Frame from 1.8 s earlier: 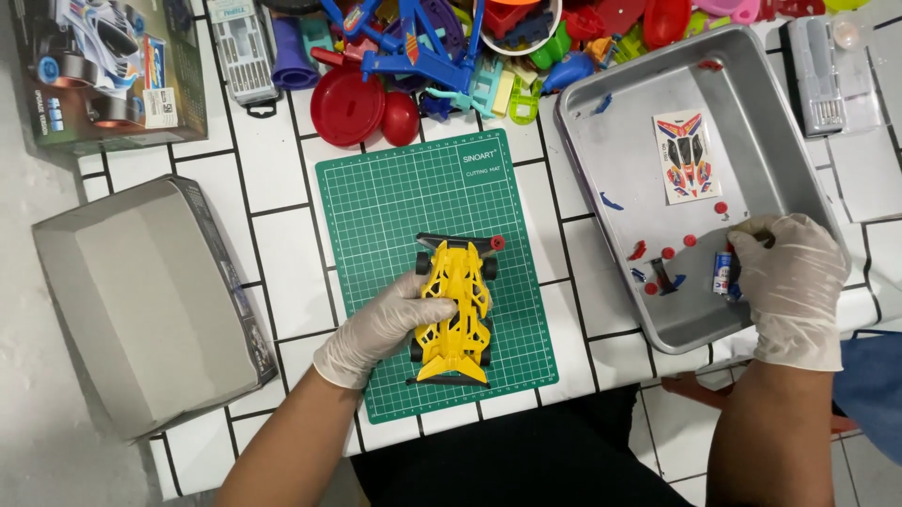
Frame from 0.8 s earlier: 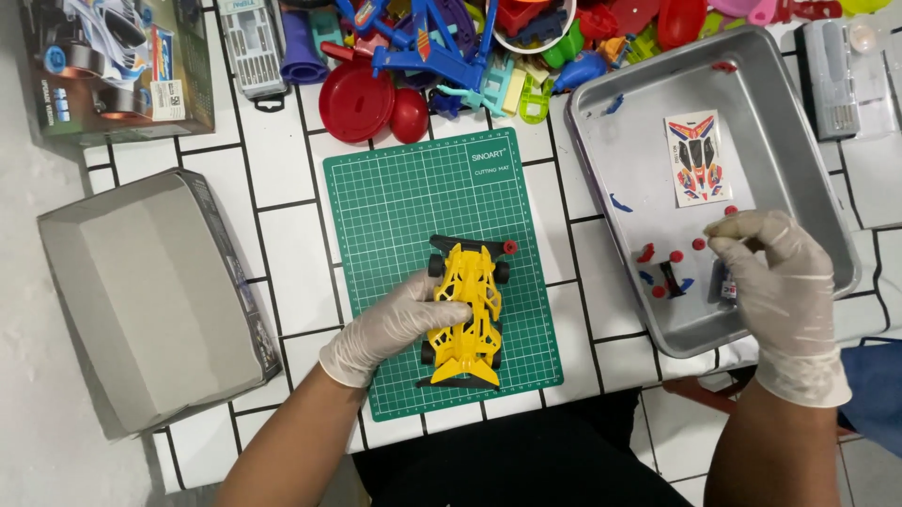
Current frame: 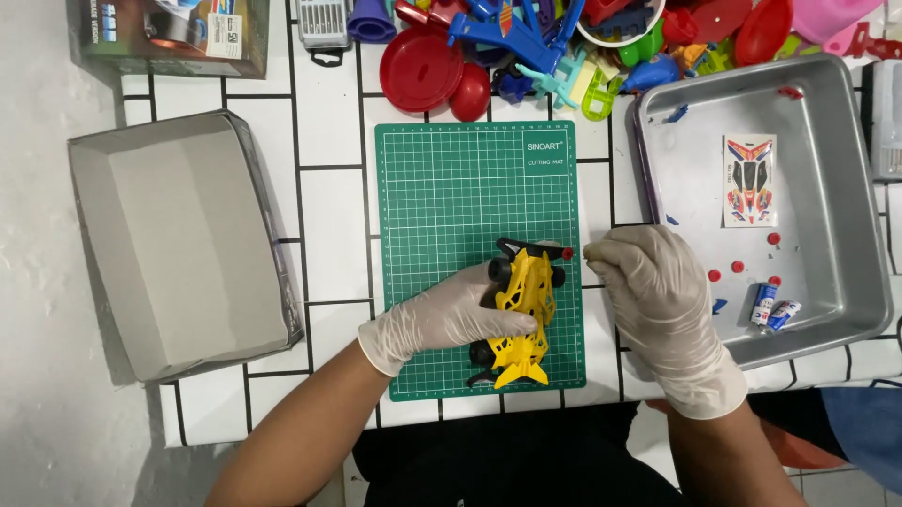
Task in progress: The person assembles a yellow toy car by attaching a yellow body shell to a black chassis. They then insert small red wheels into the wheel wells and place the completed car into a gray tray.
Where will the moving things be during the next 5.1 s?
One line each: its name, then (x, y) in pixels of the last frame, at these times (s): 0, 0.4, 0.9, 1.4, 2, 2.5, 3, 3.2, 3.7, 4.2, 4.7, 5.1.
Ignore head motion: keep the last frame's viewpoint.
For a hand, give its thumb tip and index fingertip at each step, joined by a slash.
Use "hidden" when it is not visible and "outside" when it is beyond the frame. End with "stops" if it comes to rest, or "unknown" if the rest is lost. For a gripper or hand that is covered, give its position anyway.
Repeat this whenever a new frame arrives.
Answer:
tiny metal screw: (585, 259) (568, 251) hidden hidden hidden hidden hidden hidden hidden hidden hidden (575, 263)
left hand: (538, 332)/(553, 289) (538, 337)/(553, 293) (534, 336)/(550, 296) (535, 337)/(549, 301) (534, 339)/(550, 297) (535, 342)/(549, 301) (534, 344)/(551, 302) (535, 345)/(549, 304) stops
right hand: (590, 251)/(593, 250) (574, 250)/(578, 248) (572, 252)/(575, 250) (570, 254)/(573, 253) (568, 259)/(568, 254) (571, 255)/(571, 254) (570, 256)/(574, 257) (568, 257)/(574, 258) (568, 261)/(569, 255) (566, 256)/(569, 256) (570, 260)/(574, 261) (651, 262)/(658, 244)

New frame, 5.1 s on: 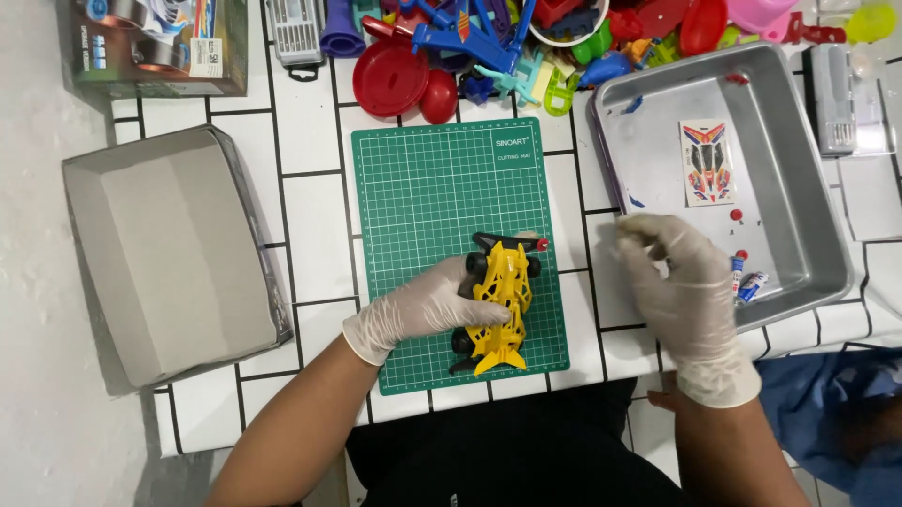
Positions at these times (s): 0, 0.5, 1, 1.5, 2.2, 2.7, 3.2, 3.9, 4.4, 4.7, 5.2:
yellow toy car with black chassis: (500, 306) (489, 315) (481, 307) (448, 302) (453, 308) (454, 309) (456, 309) (450, 303) (453, 309) stops
small red roller wheel: (736, 215) (668, 211) (586, 206) (486, 200) (456, 225) (455, 231) (458, 232) (453, 223) (460, 232) stops
tiny metal screw: (543, 244) (534, 254) (525, 255) (506, 257) (515, 276) (512, 276) (511, 279) (513, 270) (522, 274) stops
left hand: (516, 323)/(530, 281) (502, 316)/(512, 299) (489, 309)/(501, 267) (459, 307)/(478, 234) (457, 316)/(492, 236) (457, 317)/(488, 237) (457, 321)/(490, 241) (455, 317)/(487, 237) (461, 312)/(498, 245) (464, 306)/(494, 246) (461, 312)/(492, 250)
right hand: (615, 239)/(619, 221) (735, 224)/(735, 219) (725, 216)/(721, 214) (485, 208)/(481, 170) (459, 230)/(447, 210) (459, 232)/(447, 213) (463, 233)/(450, 216) (480, 225)/(488, 223) (662, 250)/(671, 210) (774, 219)/(775, 213) (770, 221)/(758, 224)

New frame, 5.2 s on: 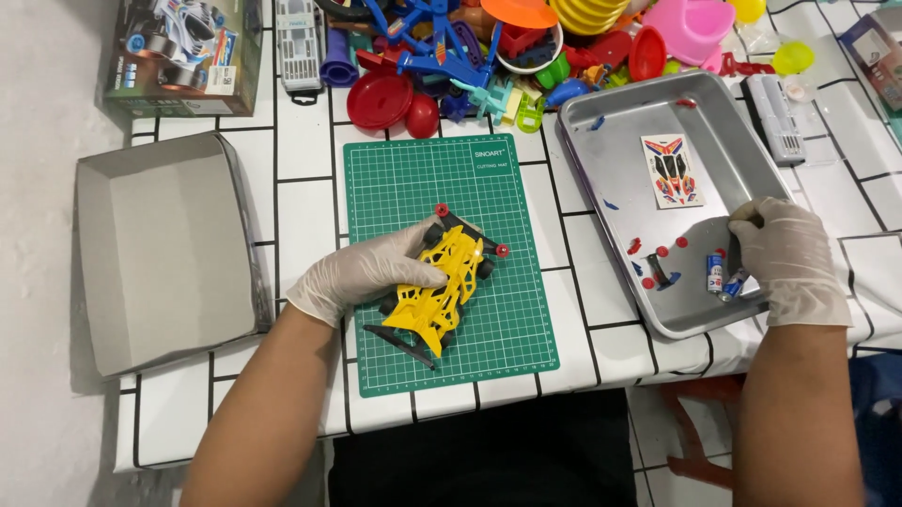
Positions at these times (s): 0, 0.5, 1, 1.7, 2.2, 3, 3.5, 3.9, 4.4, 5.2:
yellow toy car with black chassis: (438, 289) (435, 293) (440, 292) (446, 302) stops
small red roller wheel: (441, 210) (441, 213) (443, 216) (451, 227) (453, 227) (450, 227) (450, 230) stops
tiny metal screw: (502, 249) (500, 257) (498, 261) (497, 273) (496, 272) hidden hidden hidden hidden hidden
tiny metal screw: hidden (638, 177) (493, 175) (457, 219) hidden hidden hidden hidden (449, 230) hidden
left hand: (443, 279)/(475, 237) (440, 285)/(478, 234) (446, 300)/(476, 246) (445, 306)/(482, 240) (446, 305)/(483, 242) (453, 302)/(486, 238) (456, 304)/(486, 240) (460, 304)/(488, 244) (442, 297)/(482, 247) (445, 299)/(483, 258)
right hand: (742, 226)/(732, 231) (630, 206)/(635, 191) (496, 177)/(499, 169) (463, 213)/(464, 222) (461, 216)/(463, 223) (453, 220)/(454, 219) (455, 219)/(463, 220) (453, 220)/(464, 223) (461, 232)/(455, 219) (461, 229)/(458, 225)

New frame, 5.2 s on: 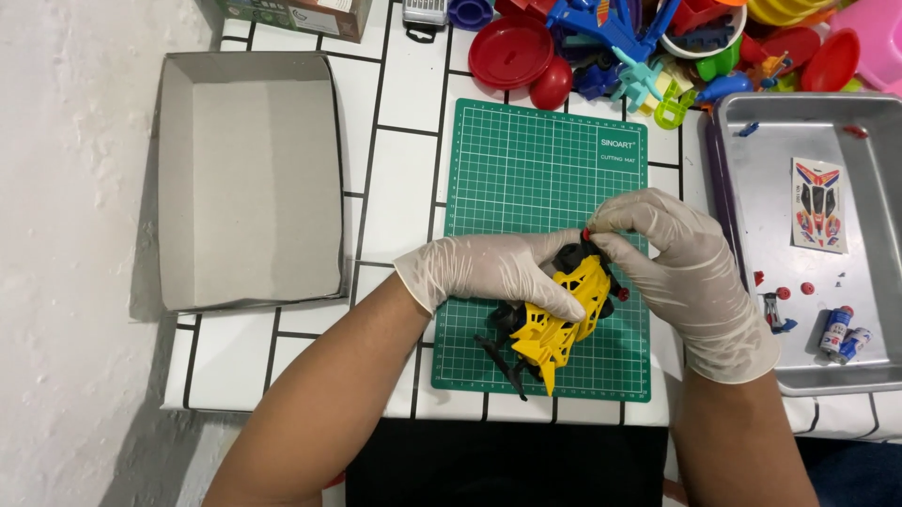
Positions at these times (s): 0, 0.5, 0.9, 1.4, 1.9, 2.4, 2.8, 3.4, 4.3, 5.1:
yellow toy car with black chassis: (564, 315) (560, 318) (561, 317) (561, 321) (563, 320) (561, 321) (563, 320) (562, 320) (560, 319) (546, 174)
left hand: (583, 315)/(611, 268) (586, 331)/(612, 253) (587, 332)/(612, 253) (587, 336)/(614, 259) (583, 333)/(612, 255) (584, 321)/(614, 270) (584, 321)/(614, 271) (579, 334)/(613, 262) (580, 337)/(614, 259) (564, 164)/(544, 116)
right hand: (597, 231)/(598, 226) (589, 232)/(590, 231) (587, 234)/(591, 231) (594, 235)/(596, 232) (597, 236)/(598, 229) (603, 241)/(603, 223) (603, 235)/(599, 226) (598, 244)/(599, 223) (587, 235)/(591, 234) (633, 172)/(609, 163)

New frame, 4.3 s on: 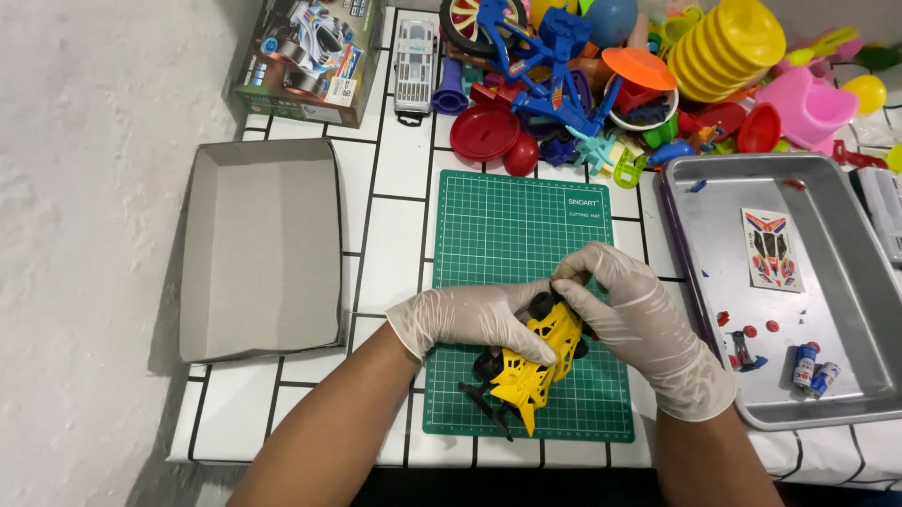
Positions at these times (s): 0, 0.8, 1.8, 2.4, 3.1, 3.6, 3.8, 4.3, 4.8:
yellow toy car with black chassis: (538, 359) (518, 231) (505, 208) stops
left hand: (553, 374)/(584, 303) (531, 223)/(514, 184) (515, 202)/(493, 172) (507, 196)/(496, 170) (509, 200)/(500, 174) (512, 209)/(507, 185) (516, 211)/(509, 185) (512, 205)/(502, 178) (514, 210)/(506, 187)
right hand: (557, 282)/(561, 281) (592, 227)/(572, 220) (555, 234)/(540, 225) (550, 232)/(540, 224) (550, 232)/(540, 224) (551, 235)/(542, 224) (551, 240)/(539, 223) (572, 233)/(545, 215) (601, 248)/(596, 213)

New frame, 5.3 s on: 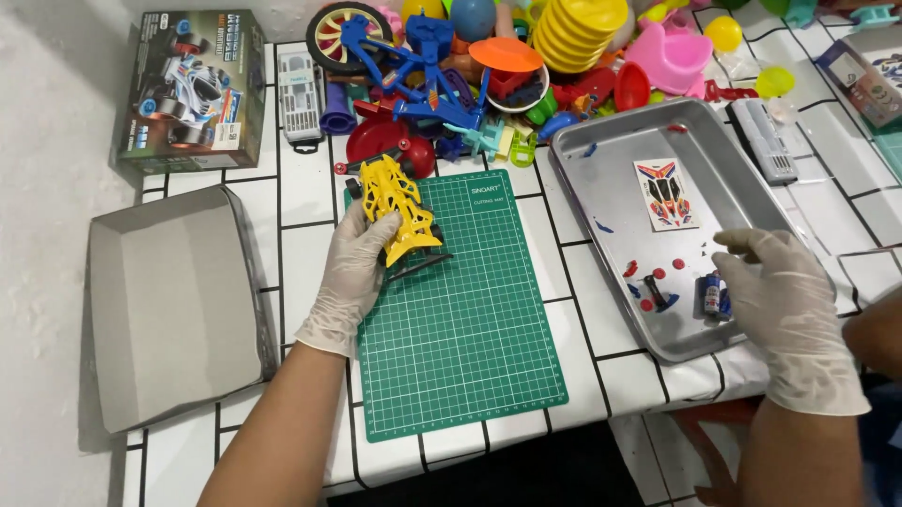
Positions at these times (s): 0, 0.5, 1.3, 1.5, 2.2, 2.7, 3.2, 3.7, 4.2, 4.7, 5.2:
small red roller wheel: (678, 263) (679, 267) (471, 271) (471, 269) (459, 271) (456, 267) (451, 261) (449, 267) (450, 266) (454, 262) (462, 269)
tiny metal screw: hidden hidden hidden hidden hidden hidden hidden hidden hidden (692, 231) (458, 247)
left hand: (394, 215)/(391, 190) (393, 214)/(387, 187) (400, 214)/(394, 194) (408, 216)/(400, 195) (413, 220)/(406, 200) (409, 216)/(404, 199) (404, 211)/(395, 193) (393, 222)/(395, 195) (393, 221)/(393, 195) (396, 220)/(397, 197) (420, 232)/(406, 199)
right hand: (720, 259)/(719, 240) (685, 268)/(685, 261) (462, 280)/(460, 253) (460, 280)/(458, 255) (454, 280)/(452, 259) (448, 281)/(448, 257) (484, 290)/(495, 264) (730, 260)/(720, 247) (715, 256)/(706, 253) (704, 235)/(697, 230) (457, 251)/(456, 245)

